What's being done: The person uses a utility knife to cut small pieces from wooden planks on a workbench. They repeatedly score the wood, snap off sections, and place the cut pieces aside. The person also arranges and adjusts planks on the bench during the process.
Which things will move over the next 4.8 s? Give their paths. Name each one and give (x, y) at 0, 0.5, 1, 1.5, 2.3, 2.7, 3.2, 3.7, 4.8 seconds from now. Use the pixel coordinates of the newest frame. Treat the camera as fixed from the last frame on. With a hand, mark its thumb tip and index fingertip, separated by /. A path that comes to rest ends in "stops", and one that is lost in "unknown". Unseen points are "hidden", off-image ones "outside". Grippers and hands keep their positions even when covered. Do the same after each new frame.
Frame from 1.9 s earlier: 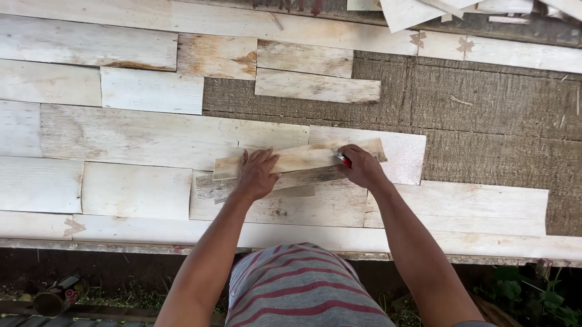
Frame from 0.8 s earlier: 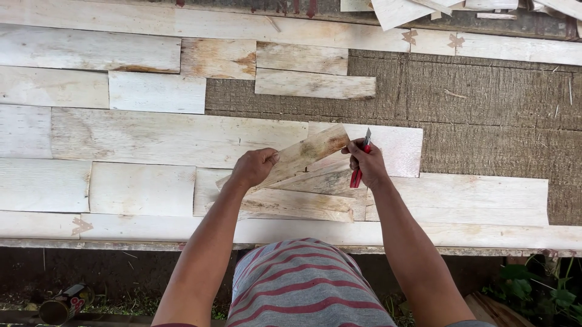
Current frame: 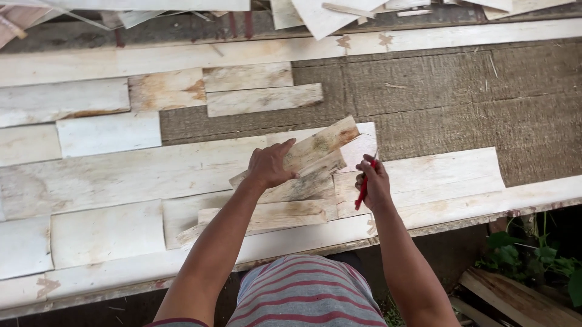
red utility knife: (366, 183) (430, 143) (451, 123) (437, 124) (427, 103) (443, 112) (442, 110) (451, 112) (432, 95)
yellowish stained veneer strip: (300, 153) (373, 130) (398, 100) (383, 107) stops
left hand: (297, 174)/(295, 139) (371, 149)/(373, 115) (407, 115)/(403, 83) (401, 119)/(410, 101) (401, 116)/(415, 96) (416, 120)/(430, 102) (414, 120)/(430, 104) (415, 120)/(431, 104) (406, 111)/(411, 97)
right hand: (362, 163)/(365, 157) (425, 126)/(425, 127) (451, 109)/(448, 107) (432, 117)/(430, 115) (425, 108)/(426, 112) (441, 116)/(441, 120) (439, 117)/(440, 121) (449, 117)/(449, 124) (429, 100)/(429, 107)

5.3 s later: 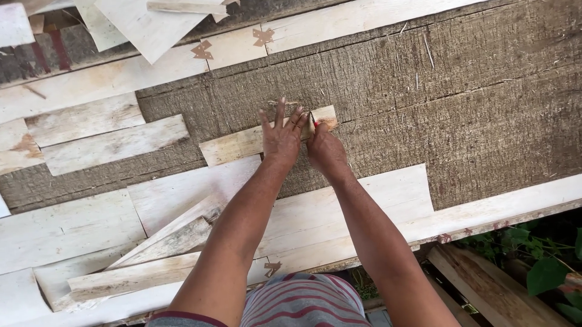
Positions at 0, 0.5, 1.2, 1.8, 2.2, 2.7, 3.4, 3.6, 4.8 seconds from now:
red utility knife: (315, 123) (326, 159) (314, 121) (317, 129) (327, 156) (315, 121) (317, 130) (321, 143) (312, 119)
right hand: (308, 136)/(315, 139) (323, 171)/(330, 173) (307, 134)/(313, 137) (308, 144)/(317, 148) (323, 168)/(332, 169) (309, 134)/(316, 136) (310, 146)/(317, 149) (317, 154)/(323, 156) (306, 131)/(315, 133)

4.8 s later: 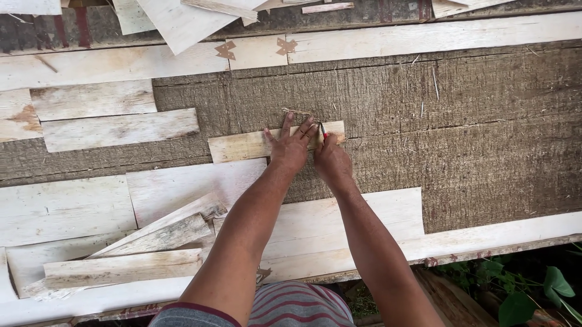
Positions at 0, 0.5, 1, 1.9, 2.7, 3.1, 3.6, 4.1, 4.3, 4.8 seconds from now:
red utility knife: (324, 134) (325, 140) (327, 149) (323, 132) (326, 154) (338, 174) (329, 170) (267, 199) (233, 205) (154, 191)
yellowish stained veneer strip: (266, 144) (266, 143) (267, 143) (265, 143) (266, 143) (267, 144) (256, 154) (207, 190) (158, 200) (77, 197)
left hand: (302, 150)/(314, 128) (302, 149)/(314, 128) (301, 149)/(314, 128) (303, 148)/(313, 127) (300, 149)/(313, 127) (299, 150)/(311, 125) (298, 154)/(301, 150) (223, 185)/(224, 188) (188, 198)/(185, 204) (102, 212)/(85, 199)
right hand: (317, 144)/(325, 147) (313, 153)/(324, 155) (316, 158)/(324, 165) (316, 142)/(322, 146) (323, 165)/(328, 168) (326, 169)/(333, 170) (315, 162)/(323, 156) (251, 194)/(261, 187) (221, 194)/(231, 191) (136, 192)/(146, 184)

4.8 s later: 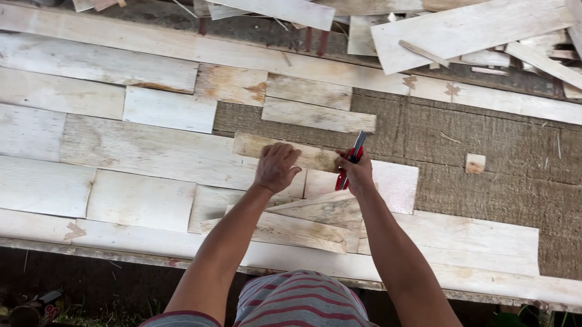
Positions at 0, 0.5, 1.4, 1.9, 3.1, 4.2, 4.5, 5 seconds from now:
red utility knife: (350, 162) (324, 139) (320, 141) (318, 141) (345, 143) (362, 149) stops
yellowish stained veneer strip: (287, 152) (264, 133) (259, 128) (258, 126) (284, 130) (304, 135) stops
left hand: (298, 169)/(300, 154) (215, 132)/(214, 120) (199, 117)/(210, 118) (197, 116)/(209, 116) (217, 115)/(232, 117) (236, 117)/(253, 120) stops
right hand: (334, 159)/(345, 155) (316, 143)/(323, 136) (308, 143)/(313, 139) (307, 142)/(313, 137) (333, 142)/(341, 138) (353, 148)/(360, 145) stops

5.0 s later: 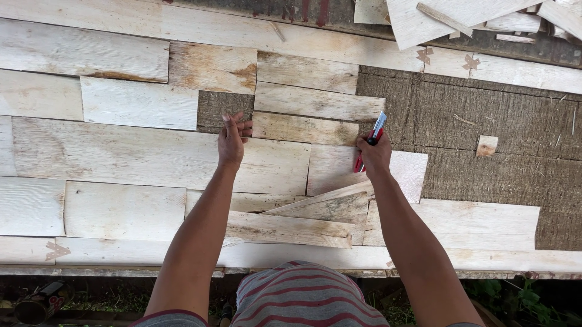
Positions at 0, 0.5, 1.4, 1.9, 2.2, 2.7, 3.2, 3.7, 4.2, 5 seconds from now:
red utility knife: (370, 142) (370, 142) (382, 126) (383, 127) (377, 130) (369, 135) (368, 134) (350, 123) (344, 124) (384, 202)
left hand: (223, 115)/(243, 113) (223, 116)/(243, 114) (240, 100)/(246, 97) (238, 101)/(247, 98) (236, 108)/(241, 109) (237, 109)/(246, 111) (239, 110)/(246, 110) (296, 134)/(294, 108) (295, 135)/(293, 108) (288, 219)/(285, 194)
right hand: (361, 139)/(368, 136) (360, 139)/(367, 136) (373, 124)/(383, 119) (372, 124)/(382, 117) (366, 131)/(373, 129) (360, 137)/(367, 135) (359, 136)/(368, 136) (338, 135)/(350, 116) (335, 133)/(343, 113) (375, 196)/(380, 194)

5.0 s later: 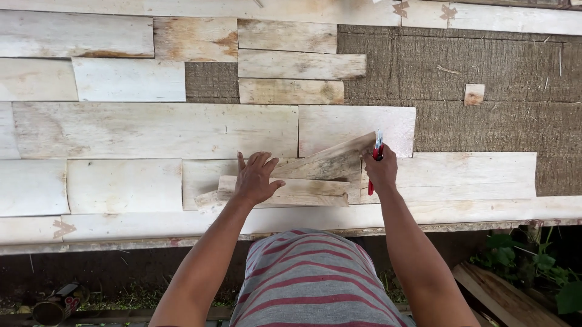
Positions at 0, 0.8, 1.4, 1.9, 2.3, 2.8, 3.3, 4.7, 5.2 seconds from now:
red utility knife: (376, 160) (365, 187) (338, 184) (287, 169) (286, 181) (301, 173) (300, 173) (325, 99) outside
pale veneer strip with brown-streaked side: (285, 191) (289, 200) (257, 184) (195, 149) (200, 146) stops
bunch of gray-stained veneer strips: (316, 166) (316, 166) (316, 166) (276, 185) (277, 189) (266, 179) (287, 158) (286, 157) hidden
left hand: (282, 183)/(277, 160) (265, 199)/(266, 201) (235, 188)/(237, 187) (161, 176)/(139, 158) (216, 204)/(215, 189) (211, 195)/(203, 190) (214, 201)/(203, 182) (238, 104)/(227, 96) outside
right hand: (366, 155)/(371, 153) (354, 174)/(355, 173) (322, 183)/(326, 160) (271, 165)/(287, 149) (283, 186)/(287, 177) (297, 185)/(304, 184) (297, 184)/(302, 179) (310, 90)/(310, 90) outside

